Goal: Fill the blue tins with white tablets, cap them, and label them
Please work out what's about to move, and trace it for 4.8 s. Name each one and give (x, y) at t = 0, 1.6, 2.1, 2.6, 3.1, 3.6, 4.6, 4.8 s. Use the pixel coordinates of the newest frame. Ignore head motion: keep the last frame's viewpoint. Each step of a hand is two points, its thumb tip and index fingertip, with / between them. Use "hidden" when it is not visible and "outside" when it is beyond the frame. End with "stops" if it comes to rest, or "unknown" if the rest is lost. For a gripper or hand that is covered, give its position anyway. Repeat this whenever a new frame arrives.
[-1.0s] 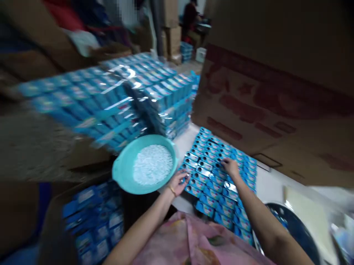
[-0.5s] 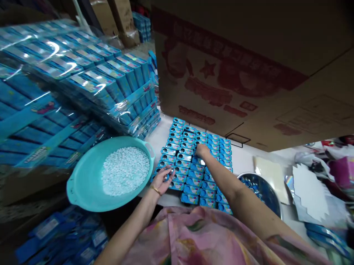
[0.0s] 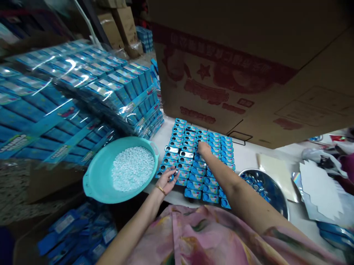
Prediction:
handful of blue metal caps: (171, 177) (168, 163) (175, 156) (177, 152) (178, 151) (176, 149) stops
left hand: (176, 170)/(173, 168) (172, 154)/(173, 155) (178, 149)/(180, 149) (178, 145)/(181, 145) (180, 145)/(182, 144) (178, 144)/(180, 142) stops
right hand: (198, 151)/(199, 147) (171, 161)/(169, 157) (201, 140)/(201, 138) (194, 142)/(194, 137) (193, 138)/(191, 137) unknown

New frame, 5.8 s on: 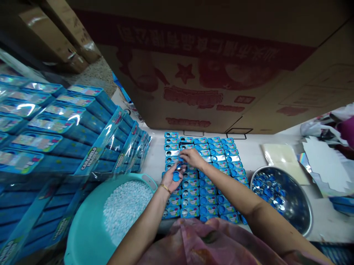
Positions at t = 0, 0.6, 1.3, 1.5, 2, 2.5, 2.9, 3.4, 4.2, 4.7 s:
handful of blue metal caps: (176, 175) (168, 178) (170, 179) (168, 182) (168, 184) (174, 188) (167, 187) (166, 185) (174, 187) (167, 189)
left hand: (176, 164)/(180, 162) (168, 167)/(171, 165) (169, 166)/(174, 167) (167, 169)/(172, 170) (166, 169)/(172, 169) (178, 175)/(178, 174) (168, 175)/(170, 174) (164, 176)/(165, 173) (175, 181)/(175, 173) (168, 181)/(170, 176)
right hand: (181, 155)/(178, 155) (180, 139)/(181, 134) (181, 151)/(180, 151) (184, 146)/(182, 142) (176, 158)/(175, 154) (177, 178)/(176, 176) (185, 154)/(184, 150) (180, 158)/(178, 154) (179, 174)/(178, 172) (184, 159)/(182, 152)

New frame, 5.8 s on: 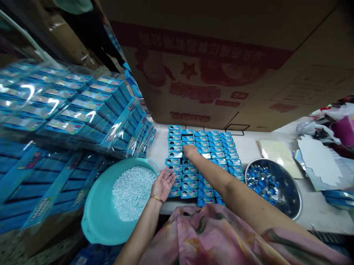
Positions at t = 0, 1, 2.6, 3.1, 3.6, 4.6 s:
handful of blue metal caps: hidden hidden (159, 196) (162, 194) (168, 192) (173, 195)
left hand: (163, 171)/(168, 169) (182, 179)/(185, 178) (160, 188)/(162, 184) (161, 185)/(163, 182) (169, 183)/(171, 180) (170, 181)/(173, 184)
right hand: (184, 156)/(183, 151) (268, 181)/(269, 181) (188, 165)/(187, 163) (185, 163)/(185, 156) (183, 170)/(182, 169) (171, 185)/(169, 185)

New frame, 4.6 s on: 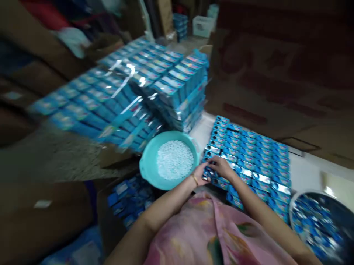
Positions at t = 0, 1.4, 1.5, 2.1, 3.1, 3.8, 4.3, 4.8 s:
handful of blue metal caps: (207, 174) (190, 177) (186, 176) (180, 179) (192, 174) (197, 176) (199, 178) (194, 175)
left hand: (207, 162)/(210, 166) (192, 168)/(196, 167) (187, 167)/(191, 166) (182, 171)/(186, 171) (195, 168)/(199, 167) (202, 170)/(205, 167) (203, 173)/(205, 169) (198, 170)/(200, 167)
right hand: (207, 165)/(205, 164) (219, 166)/(222, 159) (217, 169)/(218, 164) (195, 187)/(193, 186) unknown

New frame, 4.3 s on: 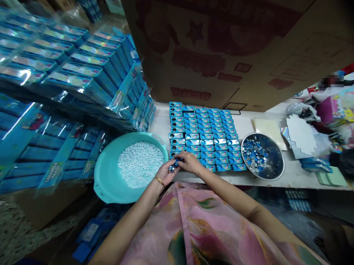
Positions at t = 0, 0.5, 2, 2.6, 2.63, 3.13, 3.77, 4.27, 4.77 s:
handful of blue metal caps: (173, 167) (168, 167) (157, 176) (155, 170) (155, 170) (155, 165) (162, 162) (164, 162) (157, 163)
left hand: (175, 161)/(175, 156) (170, 161)/(170, 157) (159, 166)/(157, 164) (154, 163)/(154, 163) (154, 163)/(154, 162) (156, 159)/(156, 156) (164, 156)/(164, 154) (163, 157)/(165, 155) (156, 157)/(159, 157)
right hand: (178, 161)/(174, 159) (190, 159)/(188, 158) (169, 162)/(169, 158) (174, 153)/(173, 149) (173, 153)/(172, 148) (160, 163)/(160, 159) (166, 157)/(165, 158) (171, 148)/(170, 147) (173, 146)/(172, 141)

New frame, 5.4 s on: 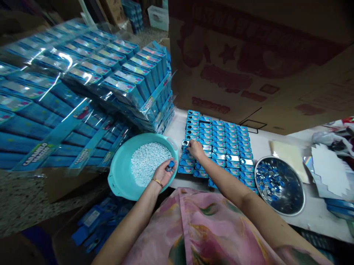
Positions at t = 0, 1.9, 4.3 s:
handful of blue metal caps: (169, 166) (165, 176) hidden
left hand: (171, 162)/(171, 160) (162, 166)/(167, 163) (159, 170)/(161, 166)

